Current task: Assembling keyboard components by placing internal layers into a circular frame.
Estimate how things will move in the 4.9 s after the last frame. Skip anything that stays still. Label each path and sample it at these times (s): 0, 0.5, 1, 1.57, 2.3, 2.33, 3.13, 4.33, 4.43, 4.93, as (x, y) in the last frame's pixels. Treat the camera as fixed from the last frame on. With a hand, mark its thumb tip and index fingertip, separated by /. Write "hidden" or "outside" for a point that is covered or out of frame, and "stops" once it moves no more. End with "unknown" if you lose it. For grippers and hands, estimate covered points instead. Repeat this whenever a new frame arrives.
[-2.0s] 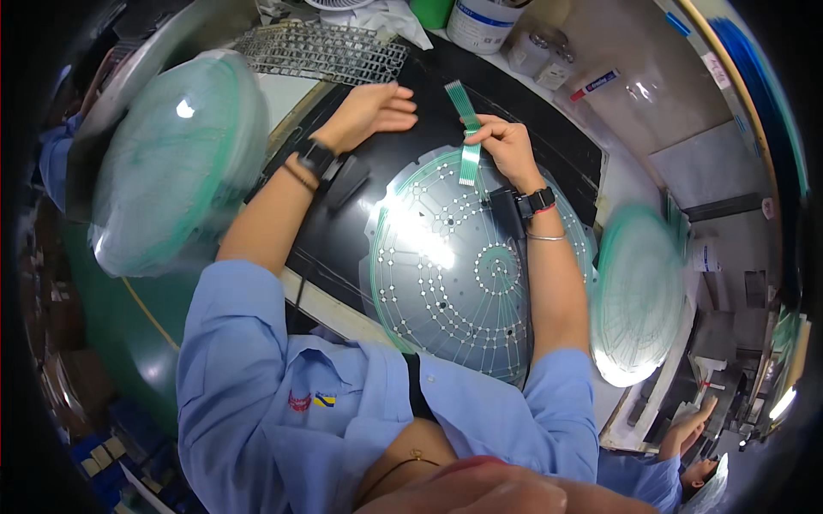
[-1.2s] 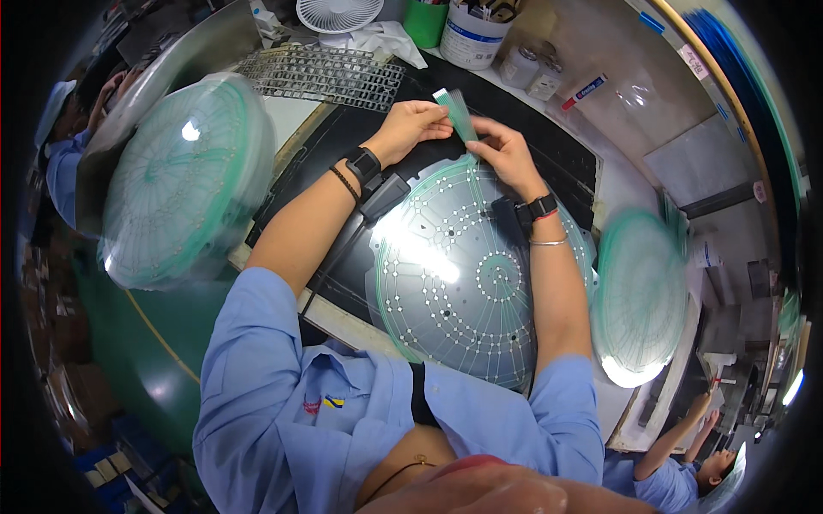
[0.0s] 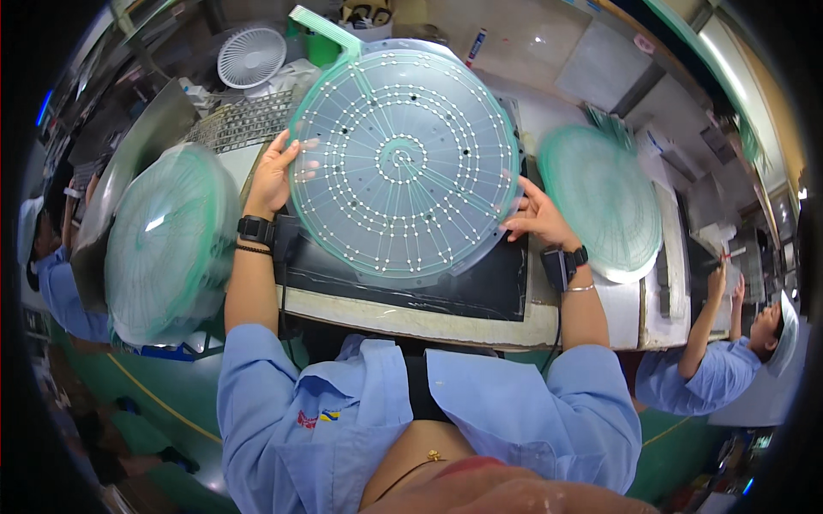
round translucent green circuit membrane: (403, 161) (401, 153) (396, 144) (405, 176) (420, 162) (420, 159) (409, 144) (406, 136) stops
left hand: (293, 144)/(299, 130) (293, 146)/(299, 131) (282, 151)/(294, 134) (295, 159)/(303, 140) (314, 160)/(318, 140) (313, 159)/(317, 140) (300, 155)/(301, 135) stops
right hand: (509, 222)/(504, 175) (498, 222)/(493, 187) (507, 192)/(511, 161) (548, 164)/(525, 150) (514, 176)/(518, 155) (513, 177)/(519, 156) (539, 182)/(513, 163) (508, 198)/(503, 171) (508, 198)/(504, 171) (523, 191)/(503, 170)

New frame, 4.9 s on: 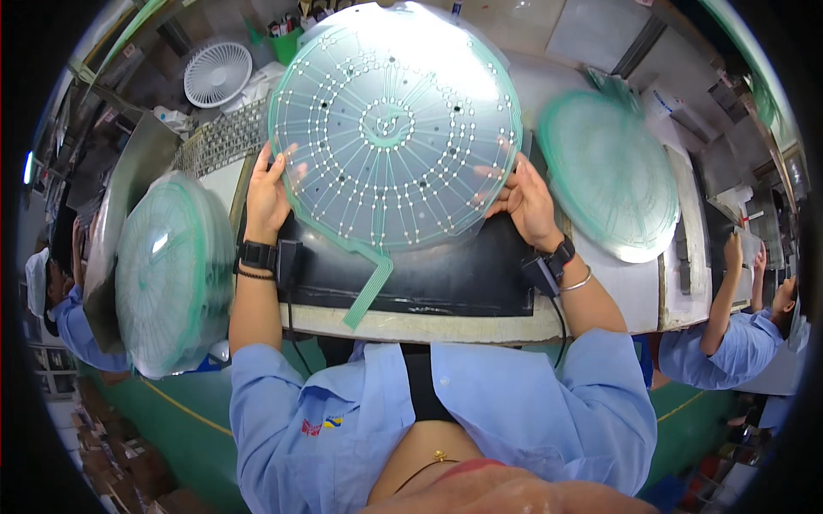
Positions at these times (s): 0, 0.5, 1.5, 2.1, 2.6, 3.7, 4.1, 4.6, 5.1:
round translucent green circuit membrane: (391, 126) (396, 144) (415, 72) (168, 259) (165, 264) stops
round translucent green circuit membrane: (608, 173) (608, 173) (608, 173) (608, 173) (613, 164) (441, 226) (435, 223) stops
left hand: (279, 156)/(279, 136) (287, 156)/(287, 138) (338, 184)/(345, 176) (124, 317)/(100, 304) (157, 344)/(143, 333) (383, 124)/(390, 119) (331, 93)/(337, 97) (340, 89)/(349, 99) (341, 90)/(347, 98)
right hand: (523, 162)/(499, 143) (491, 174)/(483, 156) (492, 166)/(503, 131) (465, 208)/(461, 173) (568, 189)/(568, 158) (406, 113)/(405, 89) (373, 123)/(371, 106) (375, 115)/(366, 93) (389, 121)/(381, 125)

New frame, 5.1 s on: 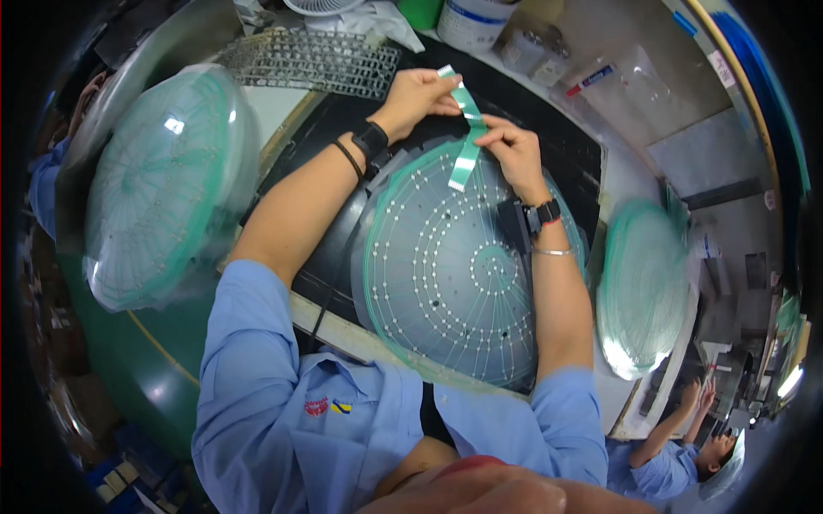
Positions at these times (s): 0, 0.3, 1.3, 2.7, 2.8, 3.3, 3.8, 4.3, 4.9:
round translucent green circuit membrane: (473, 265) (476, 264) (499, 177) (508, 171) (511, 167) (565, 156) (508, 217) (517, 192) (530, 190)
left hand: (459, 79)/(458, 91) (456, 78)/(457, 88) (355, 99)/(370, 90) (355, 103)/(363, 80) (361, 109)/(368, 85) (389, 134)/(406, 106) (377, 106)/(405, 113) (384, 124)/(394, 97) (372, 119)/(380, 91)
right hand: (487, 141)/(477, 140) (488, 139)/(477, 138) (596, 237)/(577, 224) (567, 269)/(582, 228) (576, 261)/(591, 224) (636, 250)/(648, 234) (592, 248)/(605, 220) (587, 246)/(597, 225) (601, 253)/(598, 237)

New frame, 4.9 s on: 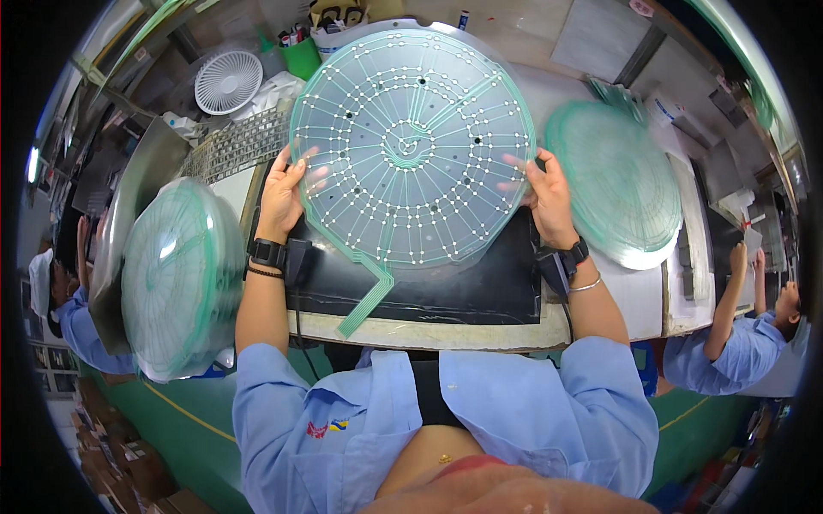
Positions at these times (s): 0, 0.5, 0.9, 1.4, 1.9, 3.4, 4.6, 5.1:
round translucent green circuit membrane: (411, 145) (406, 141) (408, 140) (429, 124) (331, 119) (175, 276) stops
round translucent green circuit membrane: (615, 182) (615, 182) (615, 182) (615, 182) (615, 182) (462, 218) (444, 236) (444, 239)
left hand: (302, 163)/(300, 141) (297, 163)/(294, 142) (300, 163)/(300, 142) (310, 157)/(330, 149) (229, 189)/(231, 186) (382, 115)/(413, 141) (363, 103)/(366, 113) (349, 99)/(358, 104)
right hand: (530, 163)/(525, 153) (550, 157)/(515, 146) (516, 173)/(504, 150) (506, 174)/(509, 141) (489, 207)/(490, 164) (530, 315)/(506, 301) (397, 127)/(387, 113) (404, 132)/(392, 136)

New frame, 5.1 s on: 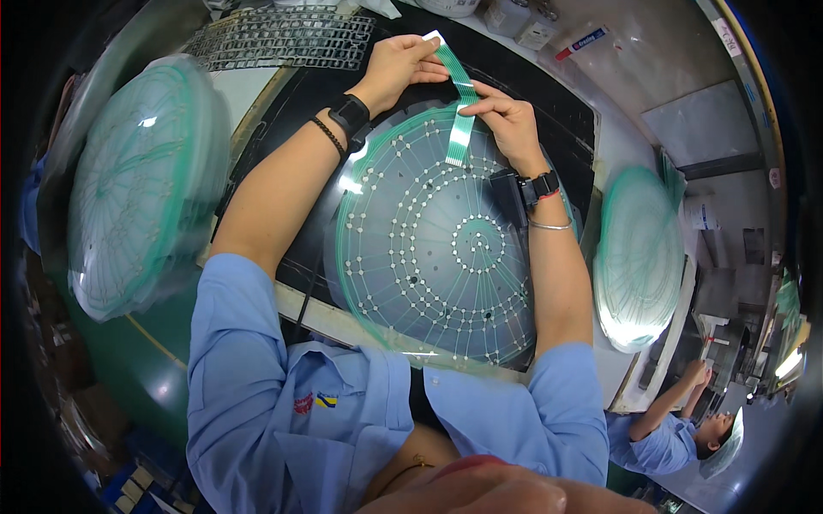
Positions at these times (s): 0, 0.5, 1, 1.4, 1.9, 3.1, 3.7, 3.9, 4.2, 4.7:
round translucent green circuit membrane: (460, 239) (457, 239) (458, 180) (464, 130) (464, 128) (452, 177) (445, 195) (444, 189) (449, 189) (439, 195)
left hand: (438, 40)/(442, 51) (414, 58)/(431, 82) (358, 108)/(374, 94) (329, 80)/(345, 58) (320, 78)/(335, 56) (339, 93)/(347, 61) (347, 102)/(361, 64) (345, 99)/(358, 59) (351, 109)/(366, 69) (334, 95)/(347, 72)
right hand: (479, 110)/(464, 107) (474, 100)/(472, 74) (588, 123)/(577, 132) (558, 250)/(566, 206) (543, 268)/(555, 212) (557, 240)/(570, 209) (555, 246)/(566, 213) (553, 240)/(562, 206) (555, 245)/(568, 208) (539, 233)/(545, 201)

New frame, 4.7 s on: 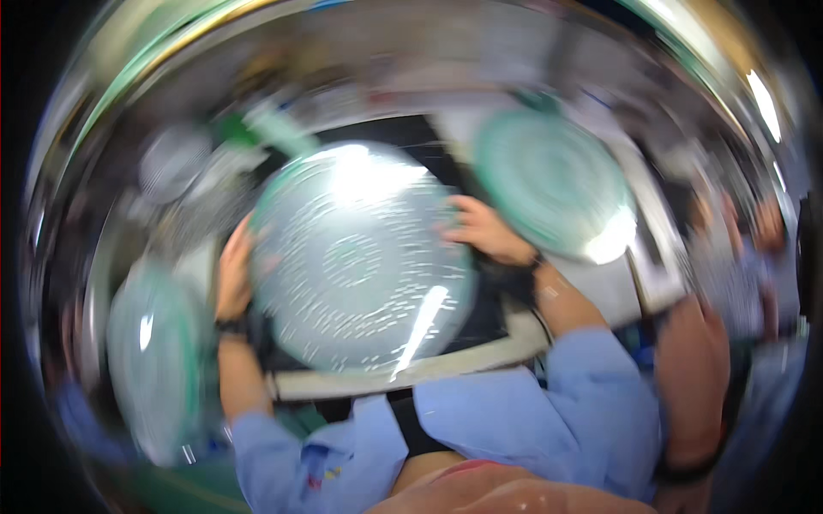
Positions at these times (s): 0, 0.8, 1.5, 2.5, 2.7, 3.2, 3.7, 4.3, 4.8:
round translucent green circuit membrane: (358, 260) (371, 247) (338, 203) (340, 198) (340, 199) (339, 201) (340, 200) (347, 212) (351, 213)
left hand: (251, 235)/(254, 215) (269, 239)/(276, 225) (244, 230)/(241, 207) (242, 229)/(239, 203) (242, 229)/(237, 204) (238, 230)/(234, 205) (238, 228)/(235, 204) (245, 223)/(247, 199) (248, 221)/(252, 200)
right hand: (448, 235)/(439, 209) (474, 216)/(473, 189) (465, 241)/(456, 215) (464, 244)/(453, 209) (463, 247)/(451, 209) (461, 246)/(448, 214) (463, 244)/(449, 219) (466, 204)/(453, 186) (468, 204)/(458, 180)

